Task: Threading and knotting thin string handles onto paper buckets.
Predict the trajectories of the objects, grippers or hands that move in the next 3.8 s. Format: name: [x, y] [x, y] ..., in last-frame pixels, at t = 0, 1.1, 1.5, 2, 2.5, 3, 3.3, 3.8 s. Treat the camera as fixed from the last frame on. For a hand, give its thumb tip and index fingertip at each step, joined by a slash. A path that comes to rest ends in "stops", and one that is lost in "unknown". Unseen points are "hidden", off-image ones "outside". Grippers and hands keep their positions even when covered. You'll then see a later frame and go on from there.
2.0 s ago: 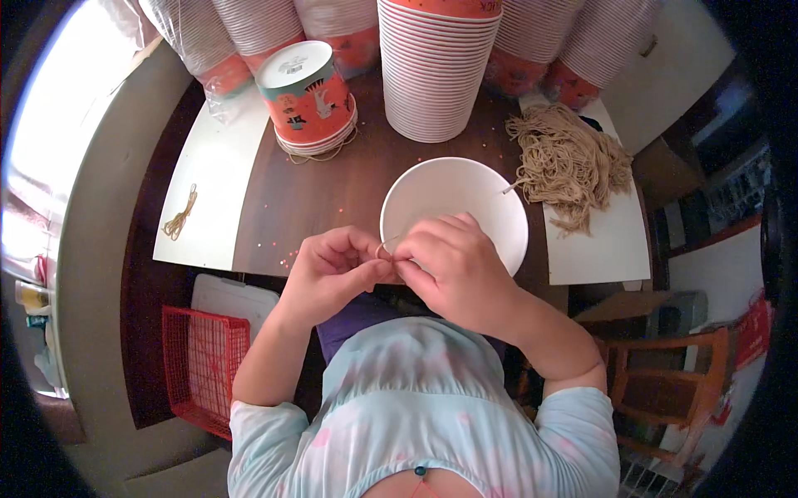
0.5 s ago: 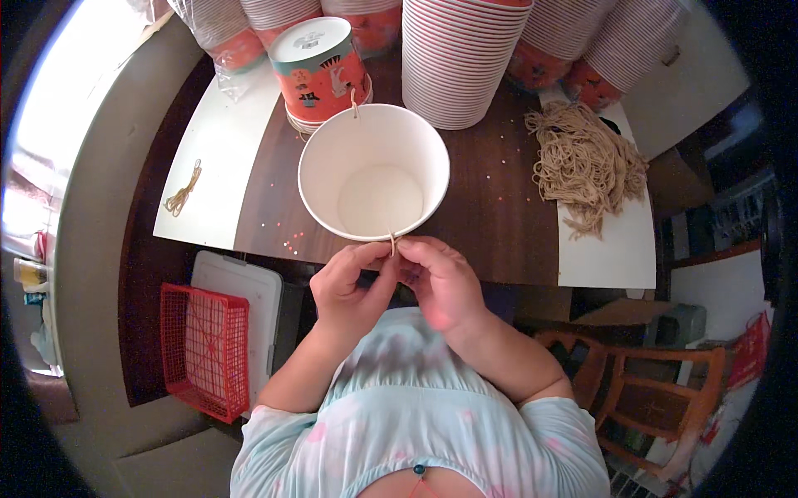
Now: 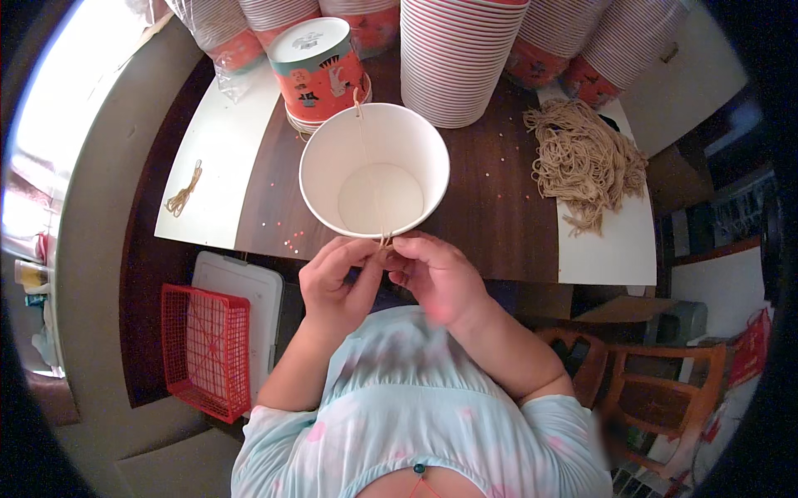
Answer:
orange printed paper bucket: [375, 172] [434, 162] [425, 163] [400, 164] [284, 26] [321, 70] stops
thin tan string: [385, 243] [408, 223] [378, 200] [386, 252] hidden hidden hidden hidden
left hand: [379, 254]/[377, 245] [401, 232]/[395, 241] [359, 213]/[360, 226] [280, 193]/[304, 171] [271, 66]/[235, 27] [319, 99]/[266, 67] [486, 20]/outside [474, 4]/outside
right hand: [403, 240]/[388, 237] [406, 247]/[408, 227] [402, 248]/[400, 230] [460, 134]/[455, 107] [314, 22]/outside [421, 2]/outside outside unknown

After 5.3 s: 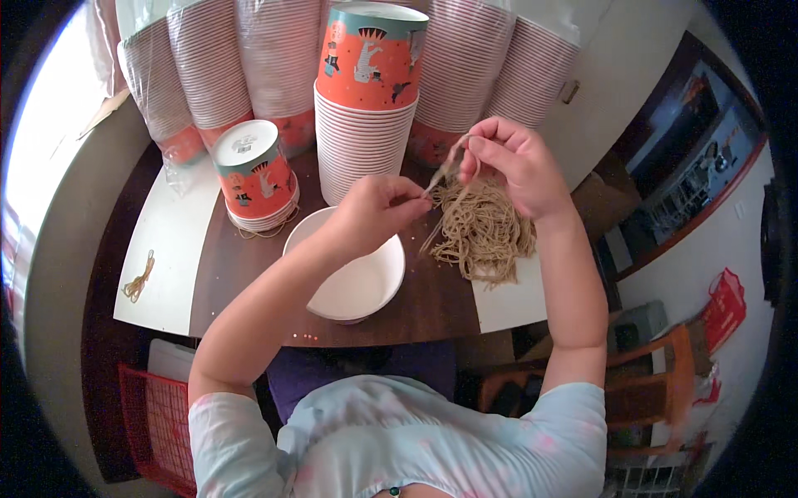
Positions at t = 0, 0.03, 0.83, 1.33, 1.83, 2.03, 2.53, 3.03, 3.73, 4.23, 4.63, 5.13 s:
thin tan string: [443, 174] [444, 174] [434, 247] [432, 253] [426, 252] [404, 198] [323, 267] [421, 226] [393, 303] [403, 306] [403, 305] [373, 324]
left hand: [428, 206]/[425, 191] [428, 210]/[428, 201] [430, 238]/[429, 245] [426, 244]/[419, 243] [418, 244]/[413, 237] [330, 175]/[338, 181] [344, 193]/[337, 206] [319, 265]/[323, 271] [398, 250]/[379, 261] [371, 253]/[373, 269] [353, 258]/[356, 240] [362, 345]/[367, 331]
right hand: [473, 141]/[467, 144] [474, 143]/[468, 146] [442, 241]/[433, 236] [437, 247]/[437, 217] [440, 244]/[447, 203] [489, 229]/[490, 209] [457, 245]/[462, 197] [487, 177]/[480, 198] [361, 283]/[358, 212] [384, 260]/[380, 249] [386, 257]/[383, 252] [381, 335]/[378, 333]

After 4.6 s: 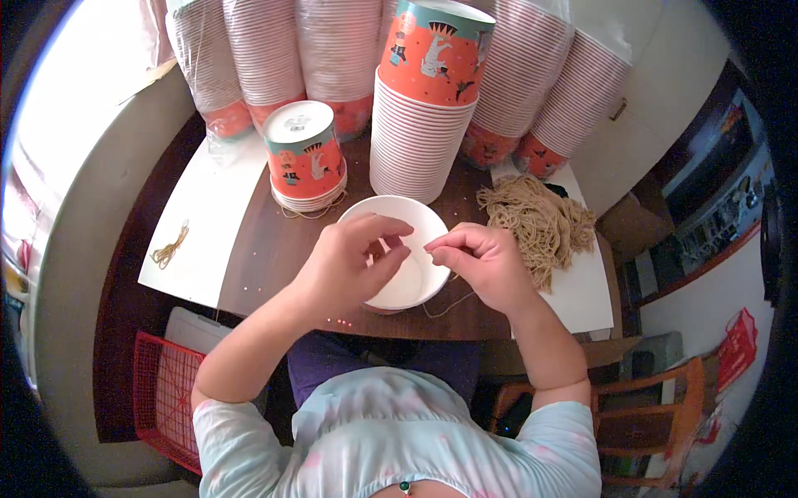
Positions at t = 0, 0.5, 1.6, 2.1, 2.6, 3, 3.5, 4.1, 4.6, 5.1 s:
orange printed paper bucket: [394, 254] [394, 254] [404, 274] [407, 275] [415, 261] [397, 261] [390, 235] [387, 239] [374, 238] [332, 239]
thin tan string: [446, 303] [414, 318] [358, 263] [355, 265] [357, 264] [331, 280] [373, 290] [360, 299] [359, 297] [350, 300]
left hand: [403, 251]/[406, 233] [400, 338]/[409, 325] [342, 265]/[348, 259] [344, 268]/[351, 262] [354, 268]/[353, 265] [305, 278]/[313, 279] [356, 301]/[364, 282] [360, 305]/[356, 284] [359, 307]/[346, 292] [338, 311]/[330, 303]
right hand: [435, 253]/[432, 248] [421, 330]/[418, 328] [366, 260]/[368, 262] [364, 262]/[367, 264] [366, 263]/[367, 264] [408, 315]/[410, 280] [384, 314]/[394, 317] [375, 299]/[371, 290] [374, 307]/[369, 288] [363, 294]/[351, 291]

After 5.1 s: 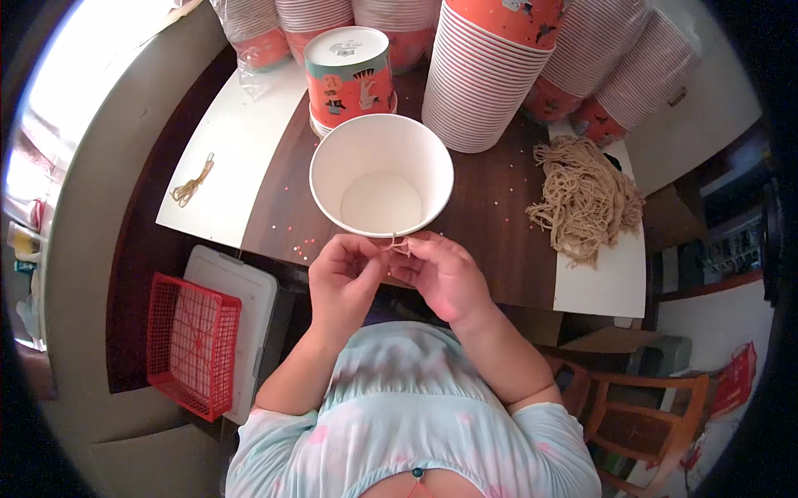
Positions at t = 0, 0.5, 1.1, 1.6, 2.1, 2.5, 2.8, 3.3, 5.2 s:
orange printed paper bucket: [382, 176] [381, 177] [376, 180] [374, 177] [376, 181] [362, 176] [363, 188] [414, 184] [399, 209]
thin tan string: [397, 247] [396, 246] [387, 249] [390, 244] [389, 247] [382, 247] [393, 288] [349, 241] [444, 228]
left hand: [381, 258]/[373, 248] [393, 263]/[395, 253] [380, 266]/[379, 258] [378, 260]/[375, 253] [370, 255]/[369, 251] [370, 272]/[373, 270] [386, 327]/[386, 326] [251, 245]/[248, 250] [375, 153]/[382, 149]
right hand: [413, 241]/[398, 237] [412, 244]/[399, 243] [402, 239]/[383, 241] [416, 249]/[422, 233] [409, 256]/[412, 249] [403, 255]/[409, 228] [388, 253]/[388, 248] [465, 241]/[472, 234] [432, 161]/[436, 159]

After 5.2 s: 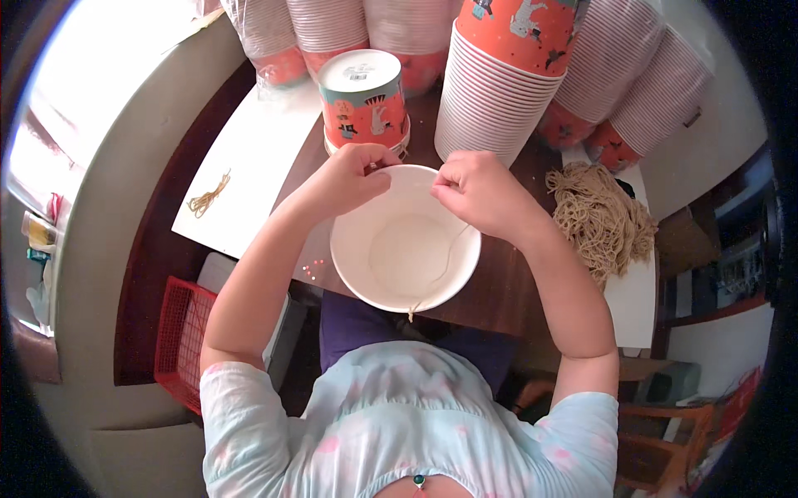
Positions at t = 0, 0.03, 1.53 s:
orange printed paper bucket: [405, 238] [405, 239] [457, 256]
thin tan string: [448, 259] [448, 260] [417, 222]
left hand: [383, 182]/[390, 178] [386, 181]/[392, 177] [399, 233]/[403, 225]
right hand: [438, 192]/[442, 190] [438, 191]/[442, 189] [437, 222]/[437, 218]

